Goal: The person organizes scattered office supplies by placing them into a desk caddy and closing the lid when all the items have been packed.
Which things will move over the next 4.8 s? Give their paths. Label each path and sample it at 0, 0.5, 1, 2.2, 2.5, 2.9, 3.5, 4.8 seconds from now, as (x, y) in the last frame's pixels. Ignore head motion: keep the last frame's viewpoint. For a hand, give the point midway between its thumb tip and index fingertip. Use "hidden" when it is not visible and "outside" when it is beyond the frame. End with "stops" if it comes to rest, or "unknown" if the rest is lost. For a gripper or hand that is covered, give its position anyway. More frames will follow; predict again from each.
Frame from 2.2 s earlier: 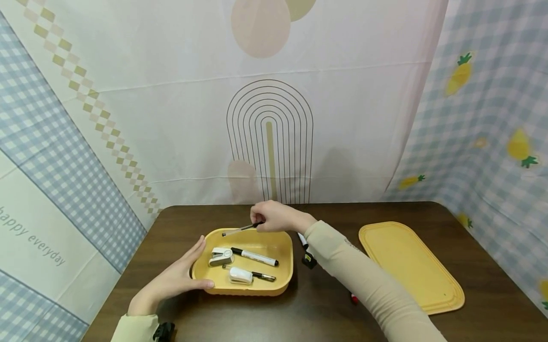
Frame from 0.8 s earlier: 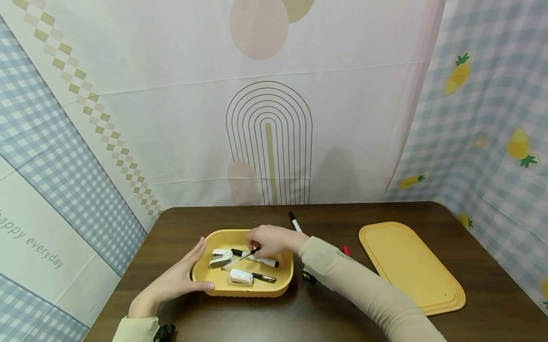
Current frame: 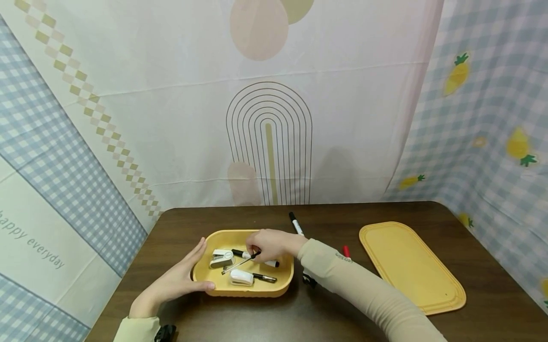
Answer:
right hand: (256, 257) (257, 259) (256, 256) (264, 240) (269, 238) (277, 233) (295, 233) (329, 235)

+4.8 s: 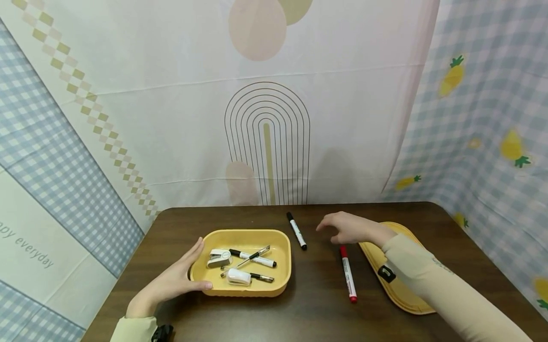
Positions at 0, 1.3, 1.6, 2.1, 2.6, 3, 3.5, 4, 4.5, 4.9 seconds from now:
red-capped marker: (348, 274) (348, 274) (348, 273) (346, 276) (337, 274) (330, 271) (329, 270) (329, 266) (331, 247) (333, 231)
right hand: (326, 235) (338, 257) (338, 259) (342, 264) (337, 265) (336, 266) (336, 267) (335, 262) (338, 246) (339, 232)

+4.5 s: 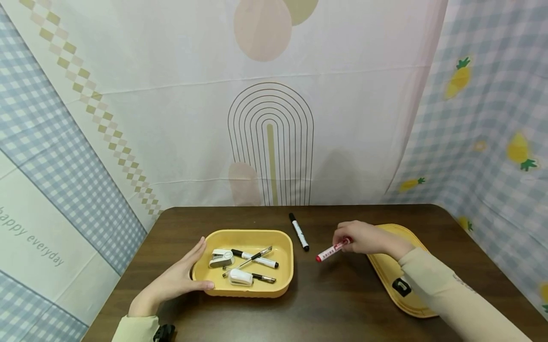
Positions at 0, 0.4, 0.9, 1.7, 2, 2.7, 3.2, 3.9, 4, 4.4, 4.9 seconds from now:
red-capped marker: (334, 249) (336, 233) (334, 227) (290, 213) (266, 205) (234, 198) (230, 215) (235, 239) (233, 243) (234, 252) (237, 263)
right hand: (340, 247) (342, 233) (339, 228) (296, 213) (274, 206) (242, 199) (239, 215) (244, 237) (244, 240) (247, 247) (247, 261)

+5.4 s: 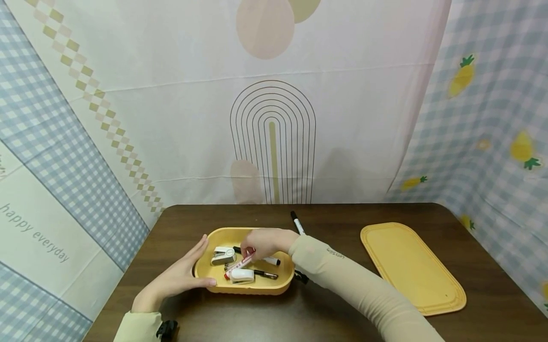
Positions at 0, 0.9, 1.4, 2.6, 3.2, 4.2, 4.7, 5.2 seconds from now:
right hand: (252, 259) (247, 243) (259, 224) (289, 206) (294, 214) (293, 221) stops

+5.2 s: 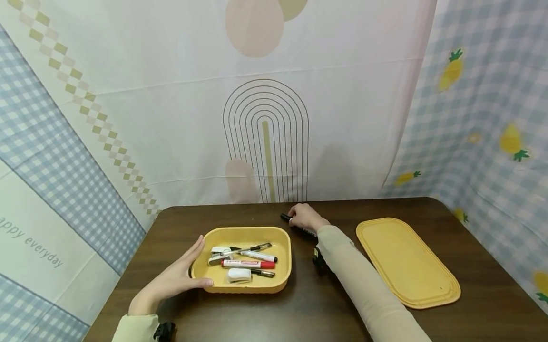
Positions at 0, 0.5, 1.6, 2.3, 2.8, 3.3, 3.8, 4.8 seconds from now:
black-capped white marker: (300, 224) (301, 217) (296, 204) (273, 205) (255, 213) (249, 223) (247, 234) (246, 248)
right hand: (291, 219) (294, 213) (288, 199) (265, 202) (247, 212) (240, 222) (237, 233) (236, 249)

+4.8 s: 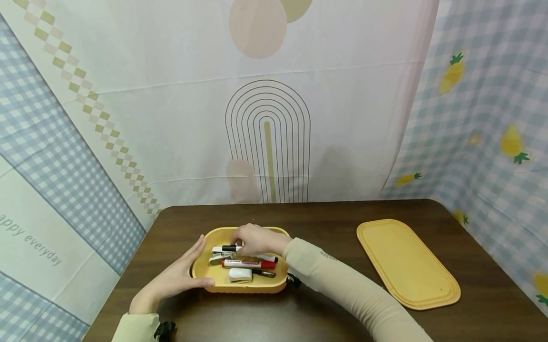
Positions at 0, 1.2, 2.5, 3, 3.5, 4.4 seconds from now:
right hand: (236, 249) (241, 256) (256, 222) (272, 229) (279, 247) (289, 251)

